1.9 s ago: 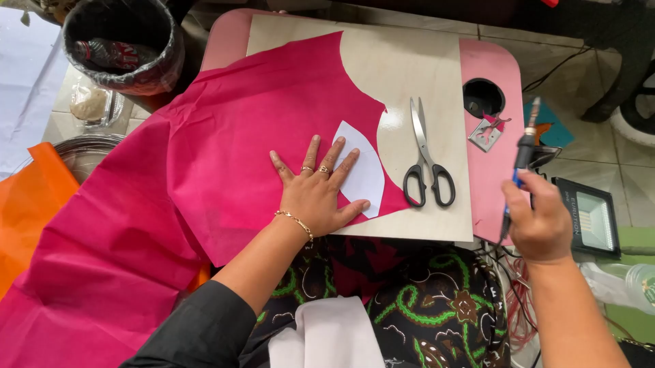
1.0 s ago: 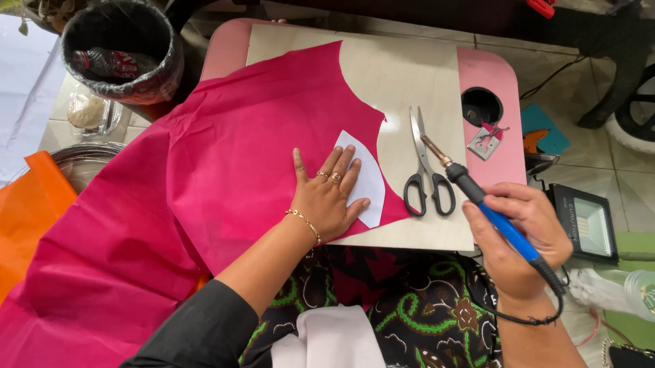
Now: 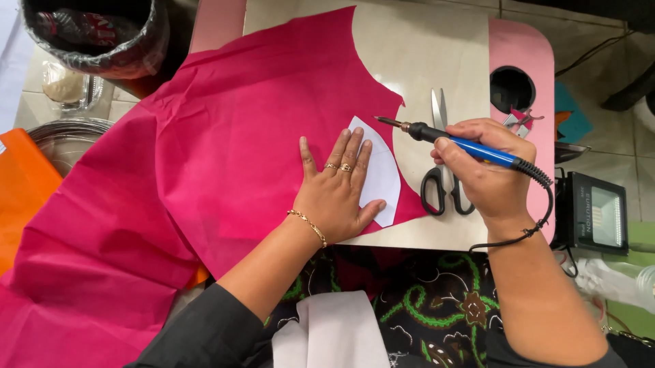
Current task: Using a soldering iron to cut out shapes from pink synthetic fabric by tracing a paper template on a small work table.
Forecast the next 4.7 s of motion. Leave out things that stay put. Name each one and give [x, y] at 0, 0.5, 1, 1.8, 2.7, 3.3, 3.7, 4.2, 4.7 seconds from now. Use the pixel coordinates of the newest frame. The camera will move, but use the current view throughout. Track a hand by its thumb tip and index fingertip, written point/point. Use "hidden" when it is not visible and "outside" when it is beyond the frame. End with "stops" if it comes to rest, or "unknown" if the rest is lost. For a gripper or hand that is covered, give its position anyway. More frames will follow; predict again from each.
blue and black soldering iron: [455, 142] [454, 142] [453, 145] [435, 135] stops
right hand: [438, 140]/[447, 133] [435, 139]/[446, 135] [436, 141]/[446, 135] [419, 136]/[428, 128] [413, 133]/[422, 124] [411, 134]/[420, 122] [416, 128]/[425, 122] stops

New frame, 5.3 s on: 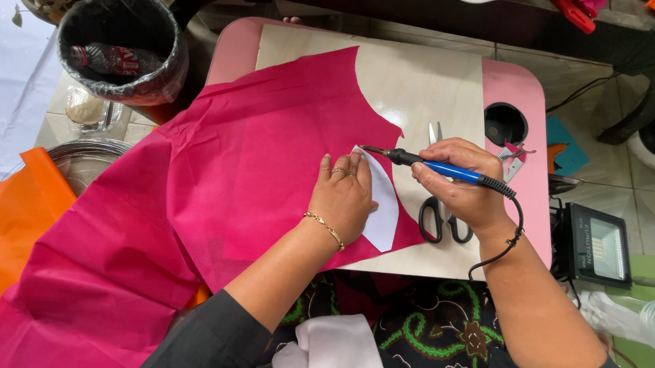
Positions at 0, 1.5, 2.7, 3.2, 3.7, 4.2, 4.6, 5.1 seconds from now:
blue and black soldering iron: [429, 165] [432, 181] [436, 187] [439, 188] [441, 191] [443, 193] [446, 196] [448, 201]
right hand: [415, 164]/[422, 157] [421, 183]/[423, 172] [426, 188]/[427, 178] [428, 190]/[430, 180] [431, 192]/[432, 183] [433, 195]/[435, 186] [436, 197]/[437, 188] [440, 202]/[441, 193]

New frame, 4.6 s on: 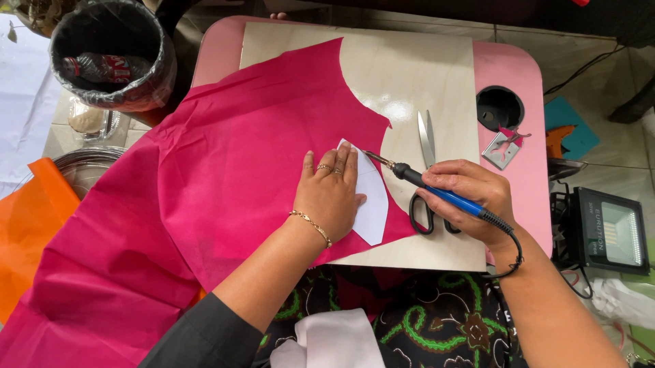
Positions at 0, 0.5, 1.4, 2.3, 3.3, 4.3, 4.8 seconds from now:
blue and black soldering iron: [429, 187] [432, 192] [436, 196] [437, 196] [434, 203] [434, 213] [434, 216]
left hand: [362, 199]/[351, 154] [362, 198]/[359, 161] [351, 180]/[351, 163] [350, 178]/[358, 154] [349, 177]/[365, 154] stops
right hand: [419, 189]/[420, 179] [424, 194]/[424, 184] [425, 195]/[425, 187] [427, 196]/[427, 188] [426, 203]/[426, 196] [426, 213]/[426, 207] [427, 216]/[427, 212]

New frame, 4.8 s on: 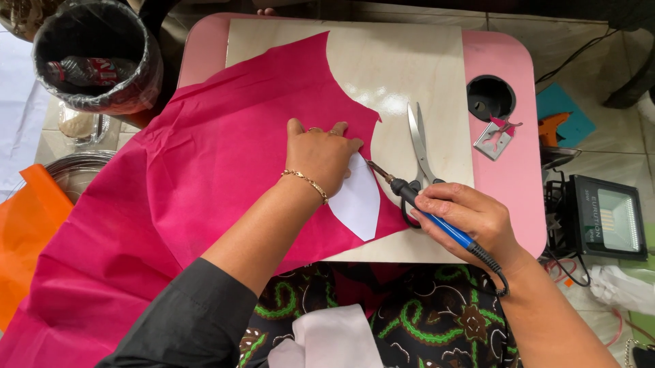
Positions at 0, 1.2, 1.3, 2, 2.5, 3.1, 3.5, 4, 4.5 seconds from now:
blue and black soldering iron: [423, 210] [422, 212] [422, 212] [423, 216] [423, 219] [423, 225] [423, 229] stops
left hand: [340, 173]/[355, 150] [341, 175]/[361, 151] [341, 175]/[361, 151] [341, 173]/[361, 147] [341, 173]/[360, 147] [341, 173]/[361, 148] [341, 174]/[360, 152] [341, 173]/[362, 148] [339, 170]/[367, 155]
right hand: [416, 210]/[415, 206] [417, 212]/[415, 209] [417, 212]/[415, 208] [416, 216]/[417, 216] [417, 220]/[418, 219] [416, 223]/[417, 224] [417, 225]/[418, 227] stops

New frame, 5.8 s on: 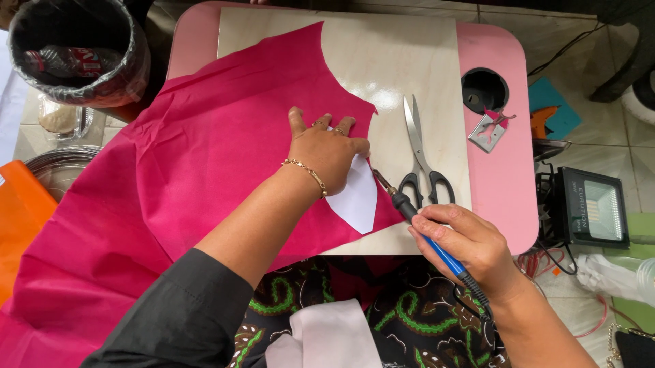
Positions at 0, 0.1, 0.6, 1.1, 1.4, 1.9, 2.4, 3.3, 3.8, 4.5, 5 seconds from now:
blue and black soldering iron: [422, 231] [422, 231] [422, 234] [423, 242] [424, 243] [424, 245] [437, 259] [440, 276] [428, 280] [422, 260] [421, 258]
left hand: [332, 169]/[362, 155] [338, 170]/[362, 155] [340, 170]/[362, 156] [339, 170]/[363, 156] [339, 171]/[362, 156] [335, 167]/[366, 157] [329, 166]/[365, 150] [361, 195]/[372, 179] [362, 195]/[384, 170] [361, 199]/[379, 163] [361, 199]/[378, 165]
right hand: [414, 227]/[416, 227] [413, 225]/[414, 227] [416, 229]/[416, 229] [419, 236]/[418, 238] [420, 238]/[419, 240] [417, 241]/[421, 238] [430, 256]/[436, 251] [430, 270]/[440, 267] [419, 275]/[429, 271] [416, 253]/[420, 250] [414, 251]/[420, 248]

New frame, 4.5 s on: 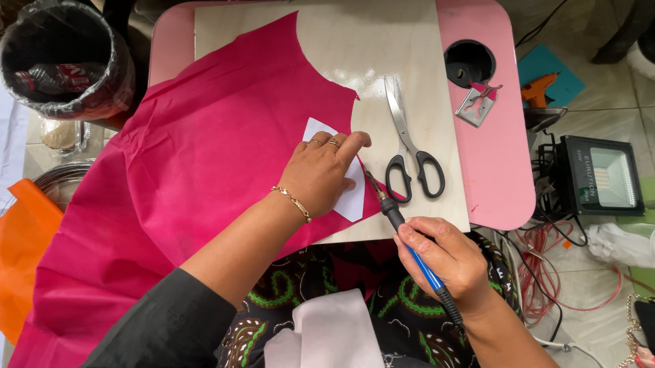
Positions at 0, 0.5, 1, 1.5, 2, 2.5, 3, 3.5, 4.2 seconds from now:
blue and black soldering iron: [404, 240] [403, 239] [403, 242] [402, 249] [401, 251] [399, 252] [400, 257] [398, 263] [396, 272]
left hand: [348, 185]/[361, 148] [348, 185]/[360, 149] [349, 184]/[359, 155] [351, 181]/[358, 162] [352, 180]/[352, 180] [352, 178]/[356, 180] [358, 198]/[355, 184] [357, 201]/[356, 183] [356, 205]/[358, 182]
right hand: [398, 234]/[402, 230] [397, 233]/[401, 229] [396, 237]/[400, 232] [395, 245]/[398, 239] [393, 246]/[396, 241] [392, 245]/[396, 240] [392, 250]/[397, 246] [389, 256]/[395, 251] [389, 264]/[393, 259]

